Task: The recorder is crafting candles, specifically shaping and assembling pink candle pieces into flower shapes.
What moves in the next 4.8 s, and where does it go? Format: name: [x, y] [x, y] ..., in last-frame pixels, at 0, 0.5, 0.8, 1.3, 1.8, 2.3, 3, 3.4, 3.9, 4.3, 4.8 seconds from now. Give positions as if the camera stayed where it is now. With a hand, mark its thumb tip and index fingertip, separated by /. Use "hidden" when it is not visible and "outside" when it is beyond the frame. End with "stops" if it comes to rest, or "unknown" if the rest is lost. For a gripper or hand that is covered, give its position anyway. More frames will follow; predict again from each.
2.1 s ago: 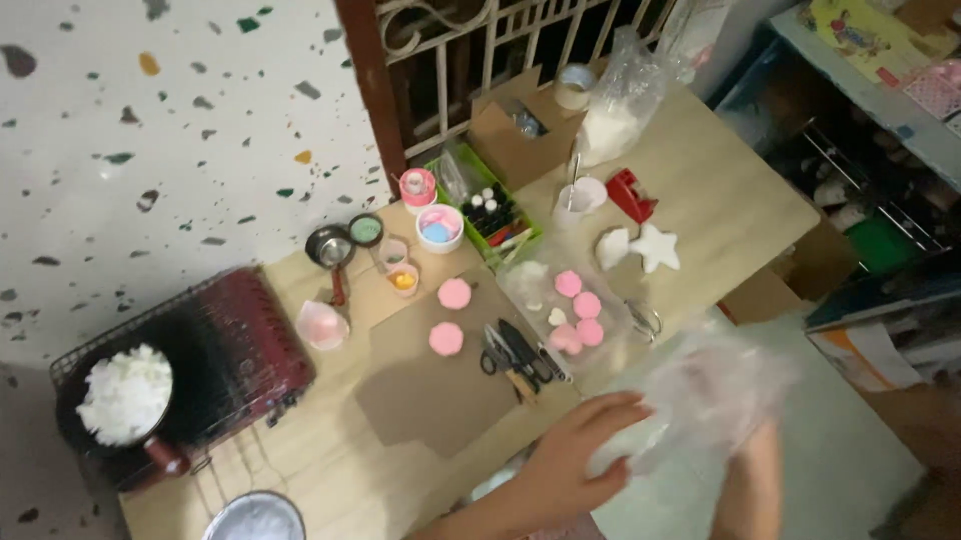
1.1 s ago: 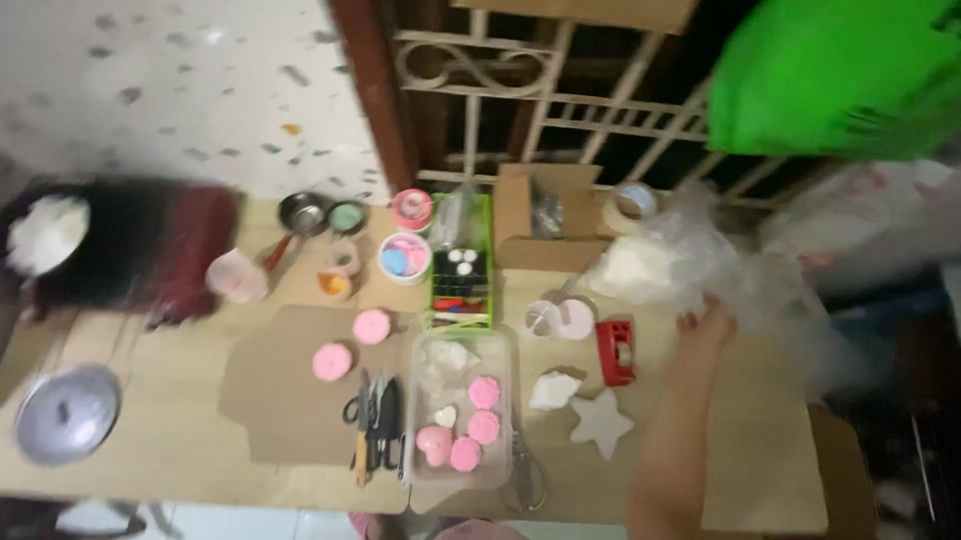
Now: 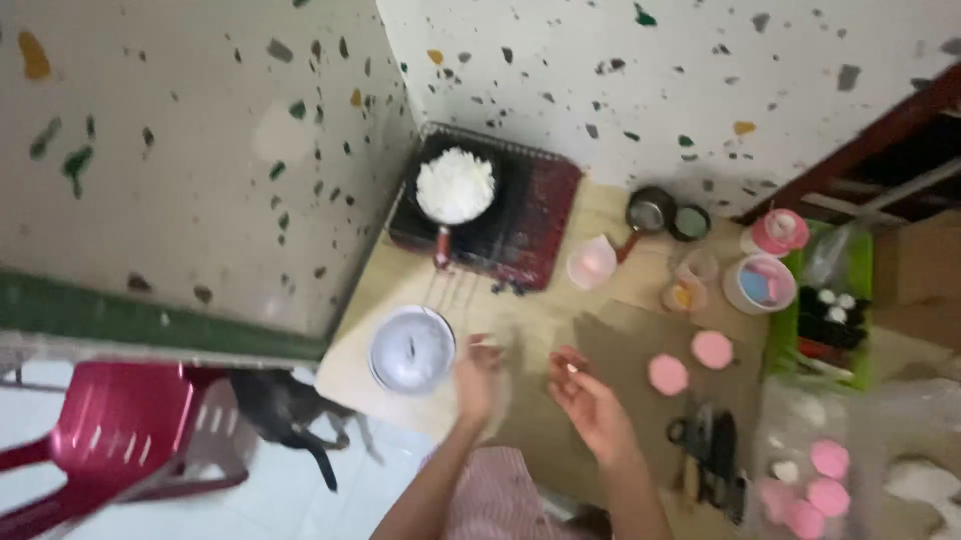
pink silicone flower mold: [667, 375] [667, 375] [667, 375] [667, 375] [667, 375] [667, 375] [667, 375] [674, 414] [672, 416] [724, 431] [785, 483]
black pan of white wax flakes: [455, 186] [448, 197] [453, 196] [455, 195] [454, 197] [455, 195] [447, 210] stops
left hand: [487, 347]/[488, 337] [437, 274]/[440, 281] [449, 274]/[446, 279] [438, 274]/[437, 271] [436, 272]/[437, 270] [435, 268]/[433, 268] [543, 371]/[572, 379] [553, 422]/[560, 404] [618, 434]/[611, 423] [729, 427]/[722, 415] [788, 485]/[783, 462]
right hand: [577, 369]/[564, 354] [534, 321]/[522, 315] [531, 321]/[524, 312] [512, 312]/[535, 311] [515, 318]/[535, 312] [534, 324]/[526, 317] [565, 400]/[557, 390] [646, 416]/[659, 411] [648, 424]/[697, 408] [729, 453]/[729, 453] [822, 522]/[798, 525]

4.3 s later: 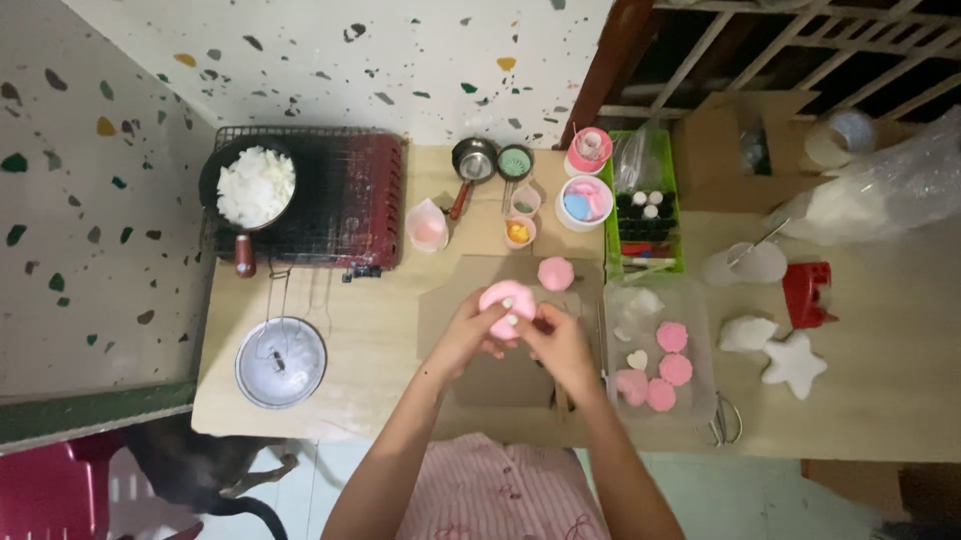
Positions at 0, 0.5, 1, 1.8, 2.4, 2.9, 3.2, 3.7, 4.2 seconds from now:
pink silicone flower mold: [506, 306] [502, 319] [470, 302] [464, 321] [454, 319] [483, 299] [488, 306] [505, 305] [509, 329]
black-handled scissors: [547, 346] [547, 346] [547, 346] [549, 351] [541, 366] [544, 387] [500, 401] [552, 392] [539, 392]
left hand: [500, 300]/[509, 294] [489, 323]/[507, 309] [454, 307]/[476, 280] [458, 322]/[463, 296] [423, 321]/[438, 295] [453, 298]/[460, 277] [454, 308]/[462, 283] [487, 318]/[488, 277] [510, 357]/[504, 301]
right hand: [518, 323]/[525, 324] [533, 344]/[523, 354] [547, 387]/[559, 389] [548, 374]/[561, 377] [545, 360]/[538, 365] [535, 407]/[537, 385] [493, 416]/[511, 392] [550, 420]/[568, 394] [537, 415]/[550, 413]

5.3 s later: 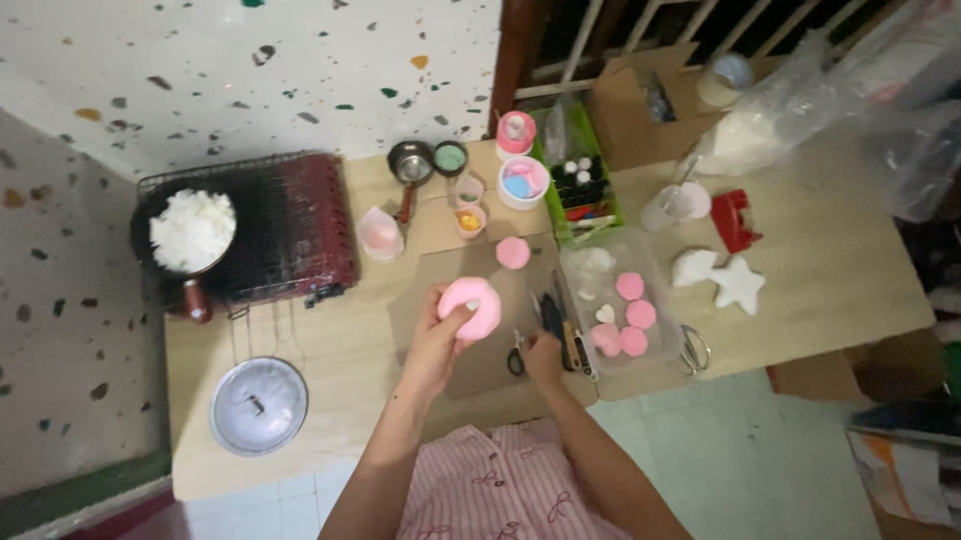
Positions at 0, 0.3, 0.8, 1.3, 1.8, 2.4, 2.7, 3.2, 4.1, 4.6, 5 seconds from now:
pink silicone flower mold: [470, 307] [485, 299] [485, 316] [482, 323] [470, 325] [472, 306] [470, 324] [462, 322] [465, 327] [471, 304] [464, 321]
left hand: [469, 304]/[463, 289] [484, 302]/[478, 278] [476, 308]/[486, 297] [479, 325]/[482, 298] [459, 338]/[492, 302] [473, 318]/[485, 281] [465, 341]/[496, 304] [454, 340]/[488, 285] [453, 343]/[484, 307] [472, 321]/[490, 281] [455, 344]/[494, 305]
right hand: [524, 337]/[527, 332] [535, 301]/[530, 305] [514, 332]/[518, 347] [499, 326]/[513, 336] [504, 327]/[514, 348] [492, 317]/[514, 326] [498, 328]/[522, 350] [498, 351]/[518, 365] [515, 339]/[529, 356] [488, 313]/[507, 316] [497, 339]/[522, 353]

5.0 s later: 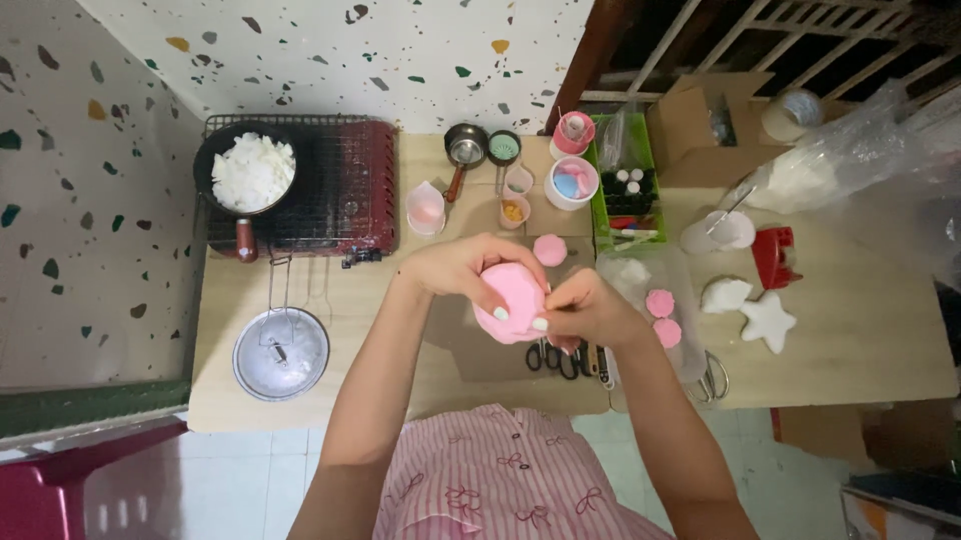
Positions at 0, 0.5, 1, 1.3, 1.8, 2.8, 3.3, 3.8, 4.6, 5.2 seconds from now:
pink silicone flower mold: [509, 301] [508, 292] [506, 309] [510, 307] [508, 279] [512, 290] [506, 309] [513, 300] [510, 313] [517, 272]
left hand: [500, 321]/[542, 290] [508, 311]/[537, 275] [493, 326]/[534, 294] [491, 321]/[532, 288] [506, 292]/[531, 259] [507, 305]/[538, 253] [496, 324]/[538, 282] [509, 316]/[540, 277] [491, 327]/[532, 291] [517, 277]/[533, 250]
right hand: [538, 324]/[559, 342] [526, 310]/[550, 320] [538, 328]/[568, 347] [556, 335]/[565, 349] [529, 295]/[543, 311] [543, 315]/[553, 335] [540, 321]/[556, 337] [537, 306]/[547, 312] [562, 321]/[568, 333] [539, 280]/[566, 293]

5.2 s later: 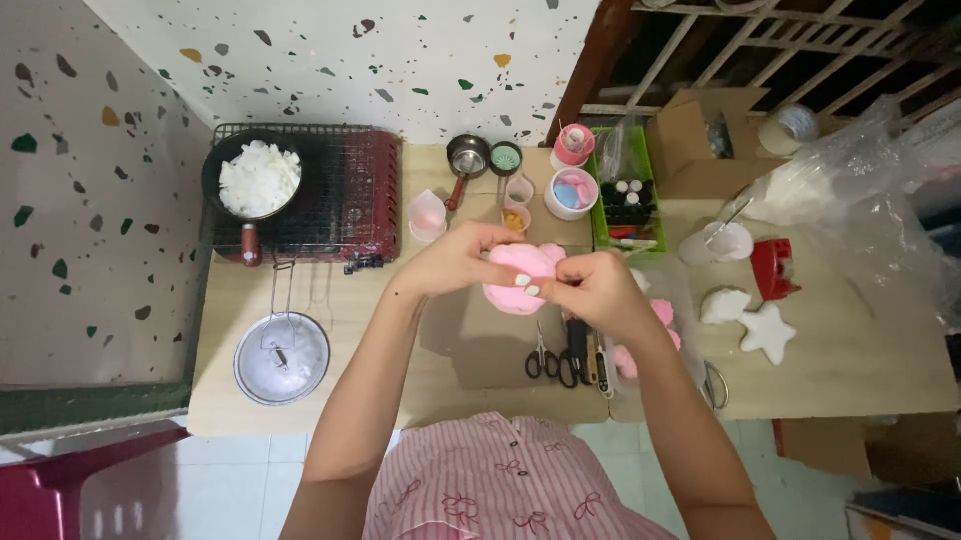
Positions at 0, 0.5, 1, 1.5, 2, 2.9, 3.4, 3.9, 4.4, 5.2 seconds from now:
pink silicone flower mold: [517, 279] [523, 311] [512, 309] [512, 301] [513, 321] [513, 292] [502, 283] [509, 324] [505, 261] [521, 304]
left hand: [517, 284]/[533, 257] [522, 324]/[543, 285] [506, 328]/[538, 298] [516, 322]/[537, 279] [499, 341]/[534, 302] [508, 302]/[533, 270] [499, 300]/[520, 259] [484, 336]/[523, 300] [503, 268]/[528, 239] [505, 320]/[539, 286]
right hand: [538, 287]/[564, 301] [546, 310]/[566, 313] [555, 319]/[562, 330] [543, 303]/[558, 322] [555, 343]/[576, 356] [543, 305]/[555, 329] [527, 307]/[542, 316] [534, 337]/[557, 355] [518, 302]/[542, 308] [548, 308]/[570, 327]

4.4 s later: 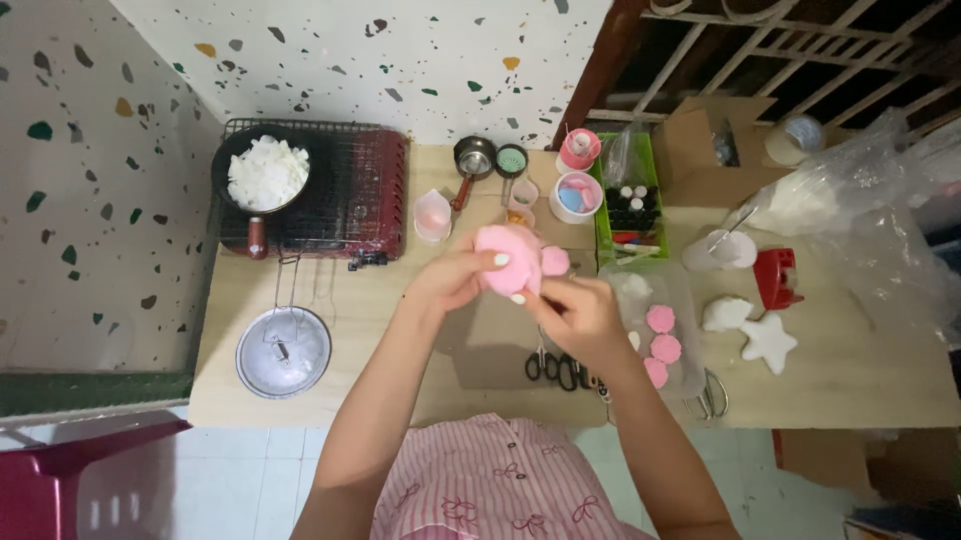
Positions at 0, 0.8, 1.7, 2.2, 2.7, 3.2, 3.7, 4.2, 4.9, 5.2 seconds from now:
pink silicone flower mold: [508, 260] [522, 303] [505, 299] [515, 311] [515, 278] [511, 309] [514, 302] [514, 264] [521, 313] [511, 285]
left hand: [505, 267]/[531, 239] [506, 319]/[541, 286] [492, 313]/[528, 289] [487, 328]/[530, 298] [503, 301]/[533, 263] [486, 325]/[524, 296] [483, 315]/[527, 284] [519, 254]/[529, 234] [488, 326]/[531, 288] [491, 301]/[531, 256]
right hand: [519, 301]/[543, 308] [549, 308]/[570, 328] [524, 317]/[551, 327] [551, 328]/[580, 344] [532, 293]/[566, 302] [539, 325]/[563, 335] [553, 313]/[558, 331] [540, 277]/[570, 287] [564, 321]/[583, 336] [549, 303]/[553, 321]

